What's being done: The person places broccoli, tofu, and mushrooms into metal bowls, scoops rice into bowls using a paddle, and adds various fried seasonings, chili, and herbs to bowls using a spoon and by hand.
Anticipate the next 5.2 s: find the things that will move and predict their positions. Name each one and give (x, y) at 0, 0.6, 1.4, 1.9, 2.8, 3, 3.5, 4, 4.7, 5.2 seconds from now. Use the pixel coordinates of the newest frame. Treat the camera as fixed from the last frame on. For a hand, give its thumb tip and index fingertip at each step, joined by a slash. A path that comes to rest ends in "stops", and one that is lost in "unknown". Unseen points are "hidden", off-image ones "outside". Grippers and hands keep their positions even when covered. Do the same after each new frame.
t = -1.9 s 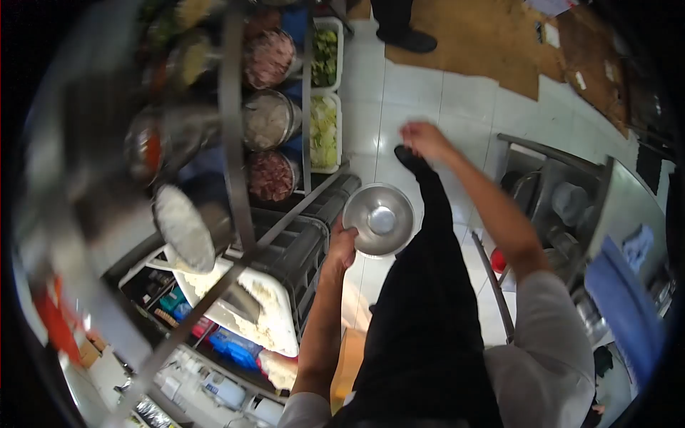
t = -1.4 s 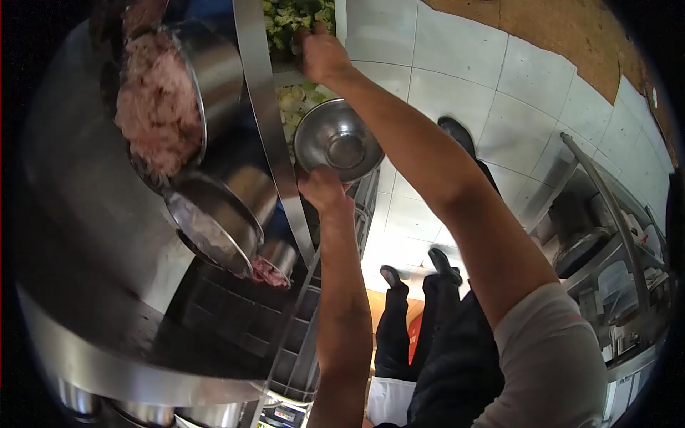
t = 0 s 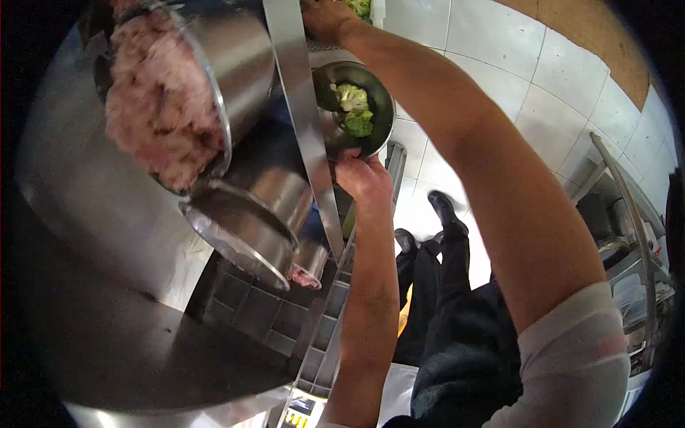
steel mixing bowl: (351, 110) (378, 112) (448, 293) (437, 320) outside outside outside outside hidden outside
broccoli florets: (354, 110) (377, 94) (454, 292) (443, 321) outside outside outside outside hidden outside
left hand: (353, 143)/(340, 126) (353, 153)/(358, 128) (434, 328)/(426, 294) (421, 362)/(400, 331) outside outside outside outside outside outside
right hand: (312, 16)/(302, 9) (381, 173)/(356, 169) (412, 71)/(403, 58) (437, 61)/(425, 59) outside unknown

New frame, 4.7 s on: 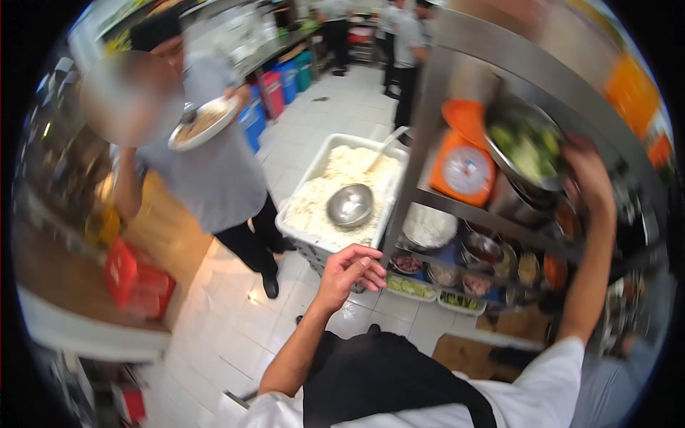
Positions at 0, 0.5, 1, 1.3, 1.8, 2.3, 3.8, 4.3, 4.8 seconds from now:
steel mixing bowl: (526, 143) (243, 289) (147, 341) (148, 363) (152, 387) outside outside outside outside
broccoli florets: (526, 149) (249, 289) (150, 345) (149, 363) (152, 386) outside outside outside outside
left hand: (367, 259)/(378, 255) (226, 293)/(236, 276) (145, 355)/(146, 351) (149, 381)/(155, 377) (167, 407)/(172, 404) outside outside outside outside
right hand: (563, 149)/(557, 143) (271, 280)/(267, 264) (142, 337)/(132, 335) (134, 343)/(134, 342) (144, 376)/(147, 380) outside outside outside outside

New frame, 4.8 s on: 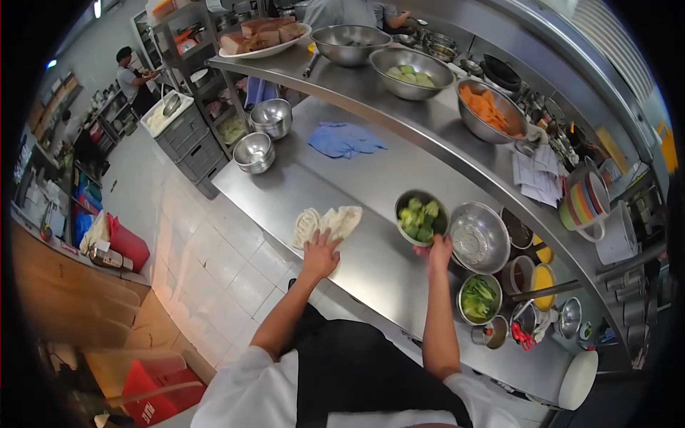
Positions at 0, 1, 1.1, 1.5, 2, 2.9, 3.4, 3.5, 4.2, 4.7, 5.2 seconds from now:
steel mixing bowl: (422, 217) (388, 181) (388, 181) (388, 181) (388, 181) (388, 181) (388, 181) (388, 181) (388, 181) (388, 181) hidden
broccoli florets: (420, 218) (387, 182) (387, 182) (387, 182) (387, 182) (387, 182) (387, 182) (387, 182) (387, 182) (387, 182) hidden
white cloth: (327, 226) (316, 203) stops
carrot slices: hidden hidden hidden hidden (479, 98) (391, 176) (388, 179) (388, 179) (388, 179) (388, 179) hidden
steel mixing bowl: (254, 151) (254, 151) (254, 151) (254, 151) (254, 151) (254, 151) (254, 151) (254, 151) (254, 151) (254, 151) (245, 130)
left hand: (337, 252)/(342, 234) (273, 177)/(278, 169) (267, 141)/(270, 132) (275, 129)/(276, 122) (314, 190)/(327, 179) (285, 222)/(288, 217) (265, 256)/(268, 255) (280, 250)/(284, 250) (239, 251)/(244, 249) (211, 220)/(216, 218) (191, 232)/(196, 231)
right hand: (435, 236)/(436, 230) (346, 258)/(345, 259) (334, 264)/(334, 263) (314, 287)/(316, 286) (477, 89)/(485, 80) (400, 180)/(401, 169) (391, 254)/(386, 249) (419, 235)/(414, 226) (303, 240)/(302, 235) (257, 141)/(269, 136) (243, 140)/(242, 129)

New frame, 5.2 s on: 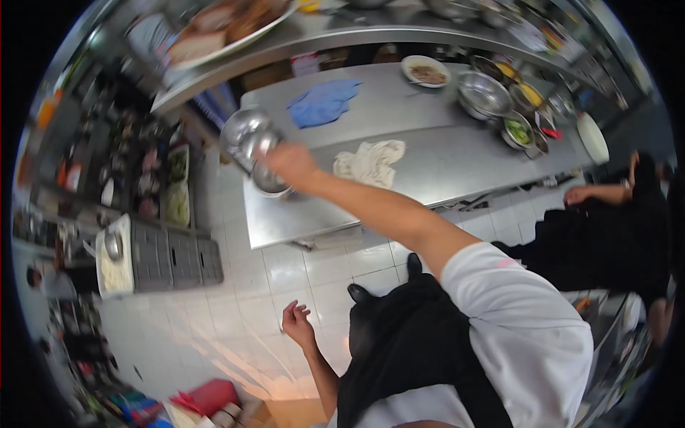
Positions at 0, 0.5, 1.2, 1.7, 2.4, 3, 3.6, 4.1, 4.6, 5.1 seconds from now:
steel mixing bowl: (262, 152) (415, 183) (479, 176) (537, 161) (601, 120) (609, 120) (610, 116) (603, 113) (605, 111) (614, 97)
steel bowl of green chilies: hidden hidden (605, 66) (605, 66) (605, 66) (605, 66) (605, 66) (594, 50) (587, 49) (587, 49)
left hand: (295, 307)/(296, 301) (342, 247)/(345, 241) (473, 185)/(465, 171) (538, 151)/(532, 148) (604, 113)/(596, 113) (612, 113)/(603, 111) (611, 109)/(603, 107) (605, 106)/(596, 105) (605, 101)/(598, 103) (612, 86)/(607, 91)
right hand: (275, 161)/(262, 151) (434, 187)/(442, 174) (514, 176)/(508, 176) (574, 191)/(570, 189) (622, 89)/(621, 83) (604, 79)/(602, 77) (620, 81)/(621, 77) (612, 69)/(612, 65) (607, 70)/(603, 63) (601, 70)/(597, 62)

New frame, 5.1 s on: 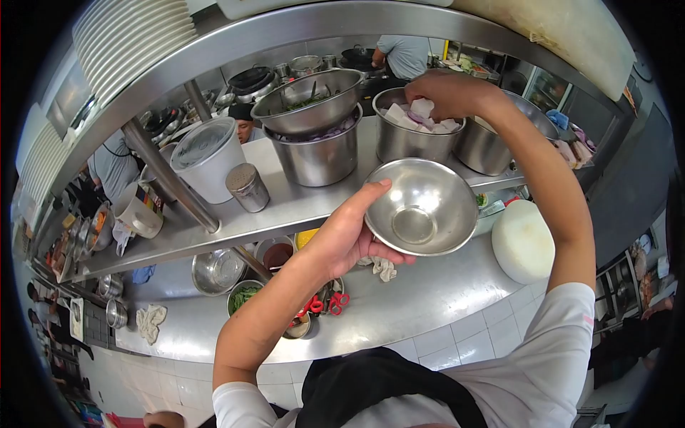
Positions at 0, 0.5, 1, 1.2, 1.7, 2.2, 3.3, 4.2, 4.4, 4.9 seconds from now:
steel mixing bowl: (421, 208) (414, 195) (411, 198) (406, 190) (423, 225) (422, 200) (416, 246) (419, 266) (408, 281) (444, 270)
white tofu cubes: (421, 111) (415, 117) (411, 223) (406, 216) (415, 246) (417, 221) (408, 267) (418, 274) (408, 286) (443, 275)
left hand: (385, 177)/(405, 195) (375, 167)/(401, 189) (370, 167)/(392, 185) (363, 161)/(389, 181) (378, 189)/(410, 211) (375, 165)/(408, 189) (374, 223)/(405, 236) (387, 248)/(399, 251) (384, 274)/(389, 274) (402, 301)/(398, 289)
right hand: (436, 115)/(416, 102) (430, 135)/(414, 107) (406, 114)/(395, 106) (416, 103)/(401, 89) (445, 110)/(413, 101) (439, 142)/(420, 114) (417, 127)/(394, 115) (465, 255)/(460, 231) (445, 286)/(439, 273) (463, 276)/(457, 279)

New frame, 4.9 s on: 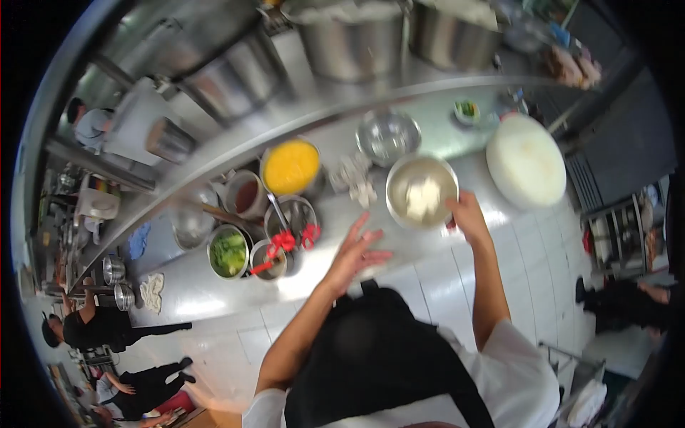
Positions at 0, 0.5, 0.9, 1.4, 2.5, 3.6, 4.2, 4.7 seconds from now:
steel mixing bowl: (422, 193) (368, 164) (354, 157) (404, 210) hidden hidden hidden hidden
white tofu cubes: (422, 198) (368, 180) (353, 173) (403, 220) hidden hidden hidden hidden
steel mixing bowl: (122, 296) (122, 296) (122, 296) (122, 296) (122, 296) (122, 296) (116, 291) (116, 313)
left hand: (367, 233)/(367, 217) (322, 162)/(346, 153) (316, 155)/(338, 147) (381, 198)/(394, 198) (283, 367)/(287, 369) (202, 387)/(206, 386) (163, 368)/(167, 369) (135, 310)/(138, 310)
right hand: (445, 200)/(438, 203) outside (331, 6)/outside (431, 202)/(440, 190) (327, 314)/(332, 314) (119, 285)/(119, 280) (117, 284)/(118, 285) (115, 313)/(116, 315)

